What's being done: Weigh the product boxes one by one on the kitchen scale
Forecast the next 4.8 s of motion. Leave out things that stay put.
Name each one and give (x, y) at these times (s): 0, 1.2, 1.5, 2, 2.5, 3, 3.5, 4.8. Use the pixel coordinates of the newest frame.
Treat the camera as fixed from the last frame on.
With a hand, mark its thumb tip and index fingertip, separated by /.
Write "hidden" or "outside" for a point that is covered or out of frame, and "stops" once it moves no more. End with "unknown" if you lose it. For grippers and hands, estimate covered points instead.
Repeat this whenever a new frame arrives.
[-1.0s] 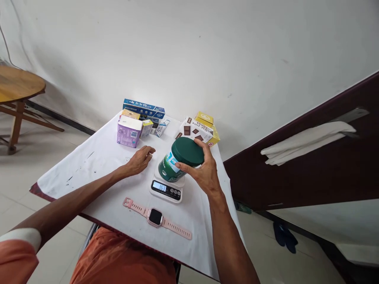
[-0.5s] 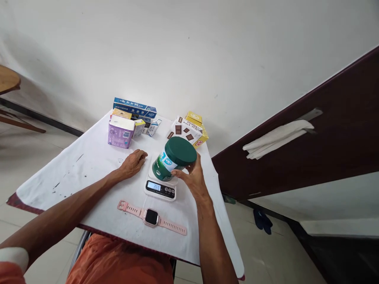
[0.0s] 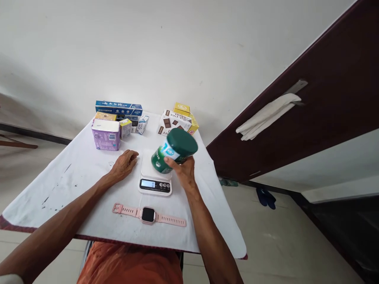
green canister: (174, 151) (197, 132) stops
purple tissue pack: (106, 135) (106, 135) (106, 135) (108, 135) (105, 129) (165, 153) (172, 156) (185, 135)
left hand: (135, 160)/(137, 157) (135, 163)/(138, 159) (135, 170)/(138, 165) (115, 137)/(92, 119) (112, 129)/(79, 111) (168, 157)/(156, 133) (160, 151)/(144, 120) (187, 137)/(186, 119)
right hand: (165, 157)/(175, 142) (184, 160)/(192, 154) (187, 183)/(193, 172) (187, 154)/(186, 164) (186, 155)/(186, 164) (187, 154)/(186, 163) stops

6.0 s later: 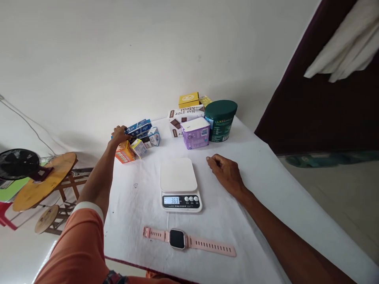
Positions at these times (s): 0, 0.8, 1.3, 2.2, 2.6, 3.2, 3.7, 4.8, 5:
long blue toothpaste box: (136, 129) (189, 164) (186, 168) (233, 150) (227, 149) (222, 147) stops
orange and yellow pack: (124, 153) (124, 153) (124, 153) (124, 153) (124, 153) (124, 153) (127, 154) (166, 165) (173, 164)
left hand: (131, 137)/(127, 130) (176, 173)/(173, 160) (179, 176)/(175, 154) (227, 159)/(228, 145) (225, 154)/(227, 143) (154, 151)/(152, 140) (128, 148)/(122, 141) (168, 168)/(157, 147) (177, 167)/(167, 146)
right hand: (207, 158)/(214, 168) (214, 158)/(218, 171) (224, 152)/(226, 164) (239, 197)/(245, 178) (243, 197)/(244, 182) (203, 174)/(221, 186) (202, 175)/(218, 186) (205, 173)/(218, 184) (204, 174)/(214, 183)

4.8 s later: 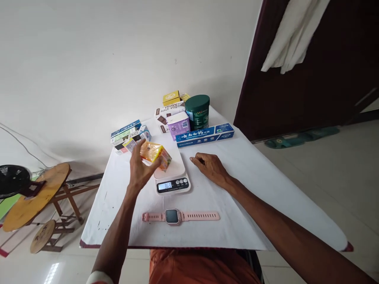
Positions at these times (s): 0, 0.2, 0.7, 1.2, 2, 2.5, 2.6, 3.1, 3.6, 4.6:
orange and yellow pack: (156, 155) (162, 154) (164, 154) (201, 145) (216, 140) stops
small yellow and white box: (130, 144) (130, 144) (130, 144) (130, 144) (130, 144) (130, 146) (131, 145) (144, 148) (165, 155) (184, 126)
left hand: (158, 157)/(146, 140) (166, 156)/(156, 139) (170, 157)/(157, 136) (207, 149)/(196, 126) (208, 144)/(193, 123) (135, 151)/(127, 142) (135, 150)/(129, 143) (142, 149)/(138, 144) (167, 159)/(161, 148) (185, 126)/(180, 120)
right hand: (190, 158)/(202, 165) (190, 159)/(199, 166) (191, 159)/(200, 165) (239, 126)/(240, 143) (227, 131)/(227, 137) (196, 163)/(204, 172) (198, 165)/(207, 175) stops

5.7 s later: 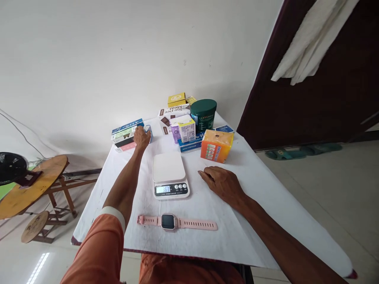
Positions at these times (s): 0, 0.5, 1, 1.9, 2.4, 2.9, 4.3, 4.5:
small white and blue box: (147, 134) (153, 142) (166, 158) (209, 114) (205, 124) stops
black and white toothpaste box: (125, 140) (125, 140) (125, 140) (125, 140) (125, 140) (125, 140) (132, 139) (137, 143)
left hand: (148, 132)/(145, 129) (151, 142)/(147, 136) (167, 158)/(162, 145) (208, 110)/(205, 106) (205, 123)/(204, 115) (142, 130)/(139, 124) (131, 147)/(127, 144) unknown

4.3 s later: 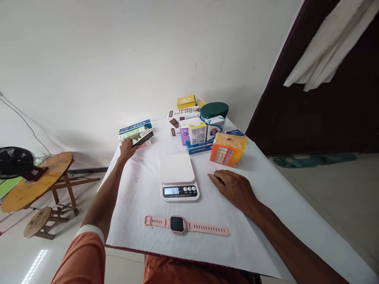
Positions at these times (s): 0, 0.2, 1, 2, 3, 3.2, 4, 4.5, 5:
black and white toothpaste box: (141, 139) (146, 142) (179, 164) (204, 120) (195, 118) stops
pink toothpaste box: (142, 144) (142, 144) (142, 144) (142, 144) (142, 144) (142, 144) (140, 143) (141, 143) (141, 155)

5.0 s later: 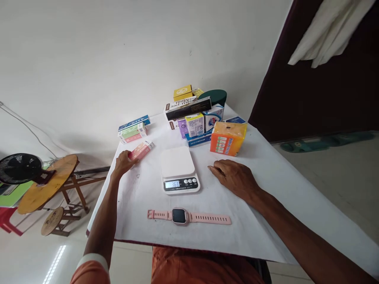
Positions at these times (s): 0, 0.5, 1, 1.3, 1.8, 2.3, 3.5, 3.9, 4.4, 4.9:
orange and yellow pack: (228, 139) (228, 139) (228, 139) (228, 139) (228, 139) (228, 139) (237, 143) (228, 144) (220, 144) (222, 149)
pink toothpaste box: (140, 151) (170, 154) (176, 157) (177, 157) (209, 129) (225, 117) (237, 110) (229, 116) (217, 122) (226, 131)
left hand: (137, 160)/(131, 155) (161, 162)/(156, 154) (173, 166)/(168, 147) (173, 164)/(170, 154) (202, 141)/(195, 128) (216, 126)/(214, 115) (223, 119)/(222, 106) (219, 125)/(218, 112) (208, 129)/(208, 117) (222, 138)/(217, 126)
right hand: (209, 165)/(216, 175) (209, 166)/(216, 174) (209, 165)/(214, 173) (209, 165)/(215, 173) (224, 158)/(225, 167) (225, 157)/(226, 166) (232, 143)/(241, 150) (229, 141)/(235, 147) (222, 140)/(218, 144) (233, 148)/(227, 153)

